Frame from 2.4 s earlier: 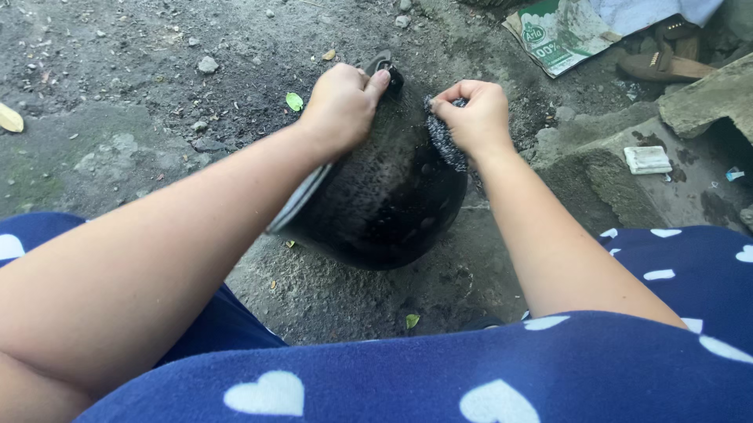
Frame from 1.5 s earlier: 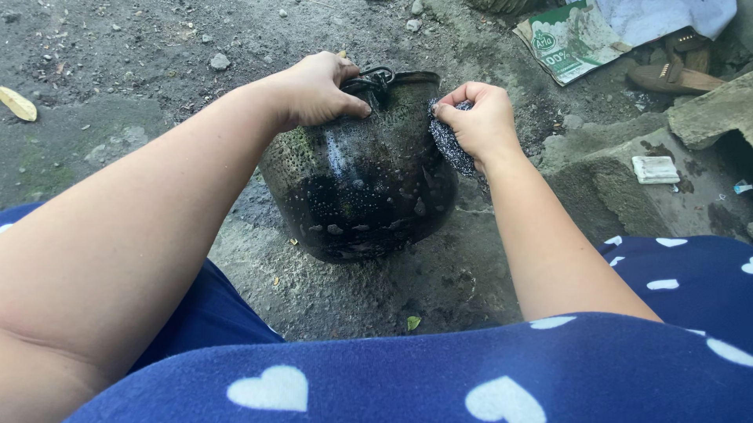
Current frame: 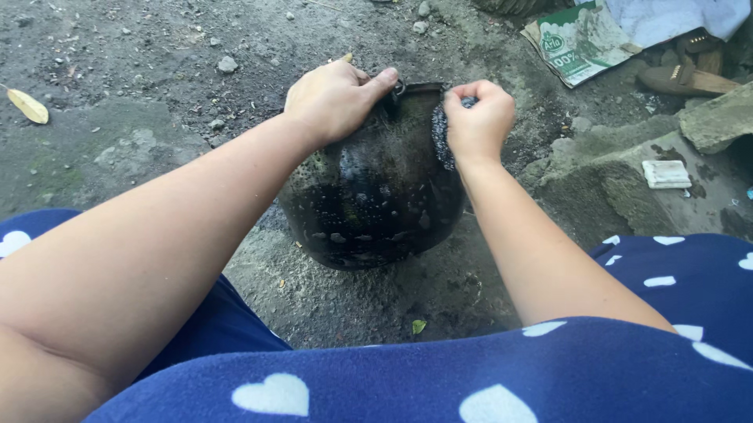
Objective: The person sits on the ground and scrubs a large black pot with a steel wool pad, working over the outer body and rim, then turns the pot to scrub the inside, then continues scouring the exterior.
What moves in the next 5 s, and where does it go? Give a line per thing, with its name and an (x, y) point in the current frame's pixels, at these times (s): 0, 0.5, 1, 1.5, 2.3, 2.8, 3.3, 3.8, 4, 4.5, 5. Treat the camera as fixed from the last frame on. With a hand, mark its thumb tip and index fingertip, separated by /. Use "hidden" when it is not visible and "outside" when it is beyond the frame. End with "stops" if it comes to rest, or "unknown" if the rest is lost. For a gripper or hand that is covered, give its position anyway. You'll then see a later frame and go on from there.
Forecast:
large black pot: (371, 174) (365, 175) (360, 174) (350, 180) (344, 182) (342, 181) (339, 182) (341, 176) (344, 180) (342, 184) (338, 184)
steel wool pad: (446, 132) (431, 132) (405, 120) (411, 131) (416, 124) (398, 122) (384, 125) (383, 120) (423, 127) (424, 129) (431, 140)
left hand: (394, 71)/(371, 92) (387, 75)/(365, 102) (387, 74)/(362, 107) (364, 79)/(354, 92) (361, 84)/(345, 101) (361, 83)/(346, 99) (365, 83)/(350, 97) (365, 77)/(347, 97) (363, 85)/(351, 95) (358, 92)/(346, 102) (349, 89)/(331, 94)
right hand: (445, 92)/(450, 94) (428, 94)/(435, 92) (404, 85)/(411, 87) (410, 94)/(415, 94) (403, 79)/(406, 85) (397, 82)/(405, 85) (391, 89)/(399, 90) (379, 88)/(388, 89) (424, 88)/(427, 90) (418, 85)/(423, 92) (433, 107)/(436, 111)

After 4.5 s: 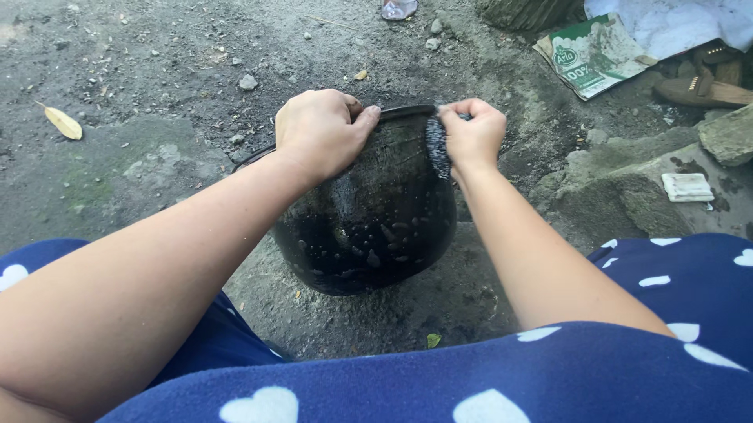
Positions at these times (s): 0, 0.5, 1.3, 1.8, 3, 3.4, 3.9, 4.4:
steel wool pad: (440, 145) (447, 155) (427, 146) (423, 132) (408, 143) (420, 126) (373, 186) (415, 125)
left hand: (377, 110)/(365, 119) (368, 107)/(351, 112) (396, 101)/(379, 114) (368, 77)/(358, 84) (370, 83)/(362, 88) (370, 85)/(368, 85) (375, 87)/(370, 84) (381, 90)/(382, 86)
right hand: (434, 102)/(439, 109) (448, 122)/(452, 126) (420, 112)/(430, 118) (406, 94)/(418, 97) (400, 126)/(411, 128) (409, 91)/(420, 96) (358, 177)/(364, 173) (411, 100)/(420, 106)

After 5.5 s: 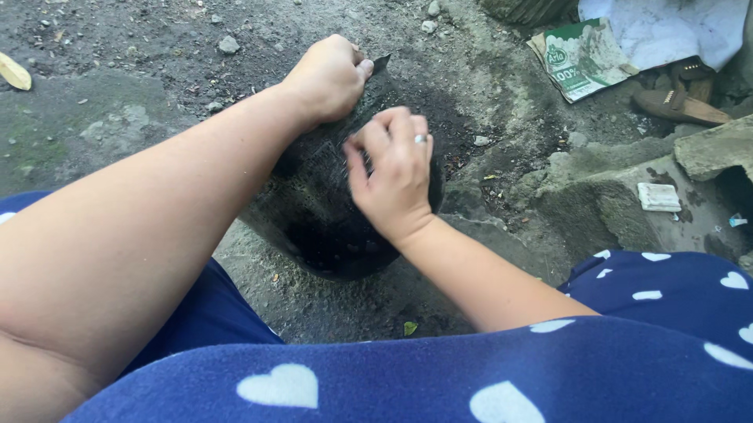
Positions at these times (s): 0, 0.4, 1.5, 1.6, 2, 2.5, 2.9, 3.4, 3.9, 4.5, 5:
steel wool pad: (367, 162) (417, 115) (380, 110) (399, 104) (361, 152) (390, 91) (375, 157) (366, 165) (383, 102) (405, 110) (359, 172)
left hand: (372, 67)/(365, 72) (378, 75)/(372, 83) (359, 68)/(348, 84) (357, 69)/(348, 85) (349, 62)/(338, 77) (349, 72)/(341, 87) (359, 64)/(349, 80) (350, 57)/(343, 73) (347, 61)/(337, 79) (353, 80)/(349, 91) (334, 59)/(327, 74)
right hand: (354, 150)/(362, 145) (412, 81)/(421, 86) (384, 104)/(389, 98) (398, 85)/(403, 83) (350, 141)/(364, 128) (387, 72)/(394, 73) (365, 147)/(375, 146) (360, 144)/(367, 143) (378, 80)/(388, 80) (395, 85)/(403, 89) (344, 158)/(354, 157)

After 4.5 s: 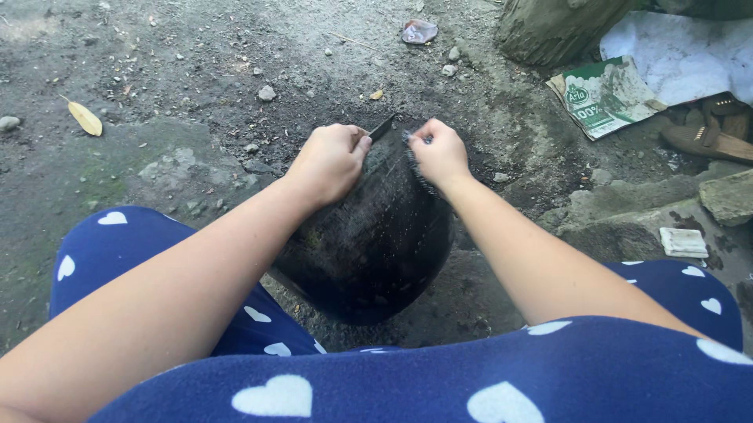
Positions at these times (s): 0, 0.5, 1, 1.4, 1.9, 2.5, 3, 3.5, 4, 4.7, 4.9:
large black pot: (361, 226) (351, 216) (355, 222) (361, 228) (372, 244) (382, 250) (400, 238) (400, 231) (398, 225) (396, 236) (389, 237)
steel wool pad: (419, 159) (370, 223) (412, 179) (418, 174) (437, 180) (449, 204) (473, 190) (457, 192) (422, 204) (451, 201) (445, 195)
left hand: (368, 139)/(366, 146) (354, 118)/(348, 130) (369, 128)/(365, 137) (367, 140)/(363, 152) (396, 168)/(394, 165) (446, 174)/(421, 171) (420, 175)/(401, 191) (424, 153)/(398, 177) (418, 146)/(390, 167) (425, 168)/(392, 187) (419, 167)/(389, 198)
right hand: (409, 137)/(417, 139) (358, 210)/(366, 210) (402, 167)/(410, 168) (413, 156)/(421, 159) (436, 165)/(442, 167) (453, 174)/(460, 177) (478, 170)/(485, 177) (459, 180)/(467, 183) (417, 196)/(426, 196) (451, 186)/(461, 185) (444, 188)/(453, 182)

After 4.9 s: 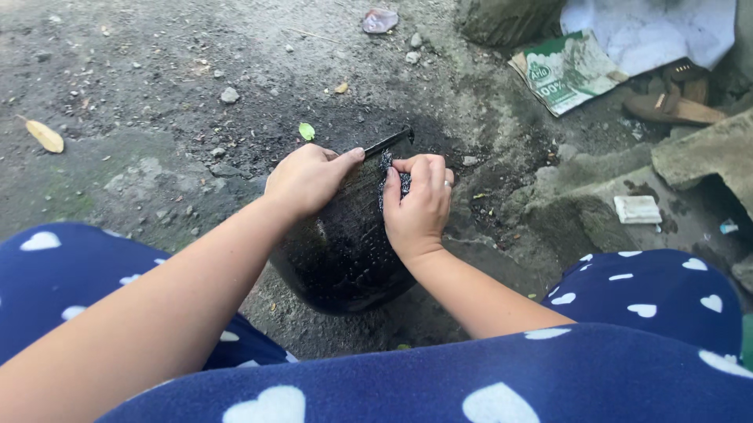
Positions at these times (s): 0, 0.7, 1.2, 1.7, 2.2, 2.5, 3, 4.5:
steel wool pad: (394, 181) (423, 173) (417, 173) (398, 145) (378, 163) (407, 153) (392, 156) (408, 166)
left hand: (364, 155)/(342, 188) (358, 159)/(333, 177) (350, 146)/(328, 162) (327, 145)/(320, 170) (340, 144)/(328, 172) (337, 148)/(325, 169) (338, 147)/(323, 168) (333, 140)/(315, 168)
right hand: (392, 173)/(401, 167) (410, 156)/(429, 168) (416, 148)/(422, 157) (391, 117)/(400, 118) (371, 147)/(382, 149) (400, 127)/(407, 133) (391, 139)/(400, 143) (411, 147)/(419, 149)

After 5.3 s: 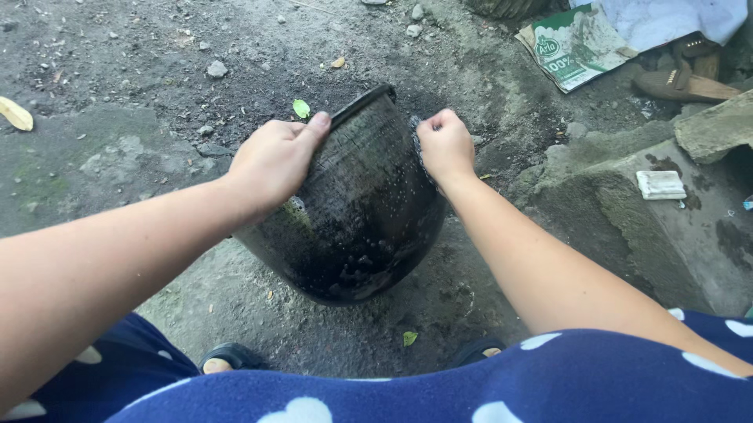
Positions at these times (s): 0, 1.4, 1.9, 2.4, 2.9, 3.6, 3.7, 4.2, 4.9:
large black pot: (345, 200) (315, 205) (320, 210) (323, 213) (317, 216) (322, 221) (331, 231) (319, 237) (336, 210)
steel wool pad: (421, 147) (352, 181) (407, 162) (419, 173) (380, 140) (478, 155) (497, 142) (417, 186) hidden
left hand: (325, 116)/(321, 156) (332, 93)/(306, 125) (345, 108)/(315, 139) (346, 114)/(317, 142) (339, 109)/(317, 149) (349, 112)/(331, 133) (354, 145)/(330, 163) (302, 143)/(309, 112) (297, 126)/(315, 83)
right hand: (424, 122)/(430, 129) (333, 171)/(352, 163) (410, 143)/(418, 150) (416, 134)/(422, 142) (379, 118)/(391, 124) (501, 128)/(488, 127) (516, 111)/(498, 105) (425, 156)/(414, 159) (292, 286)/(295, 278)

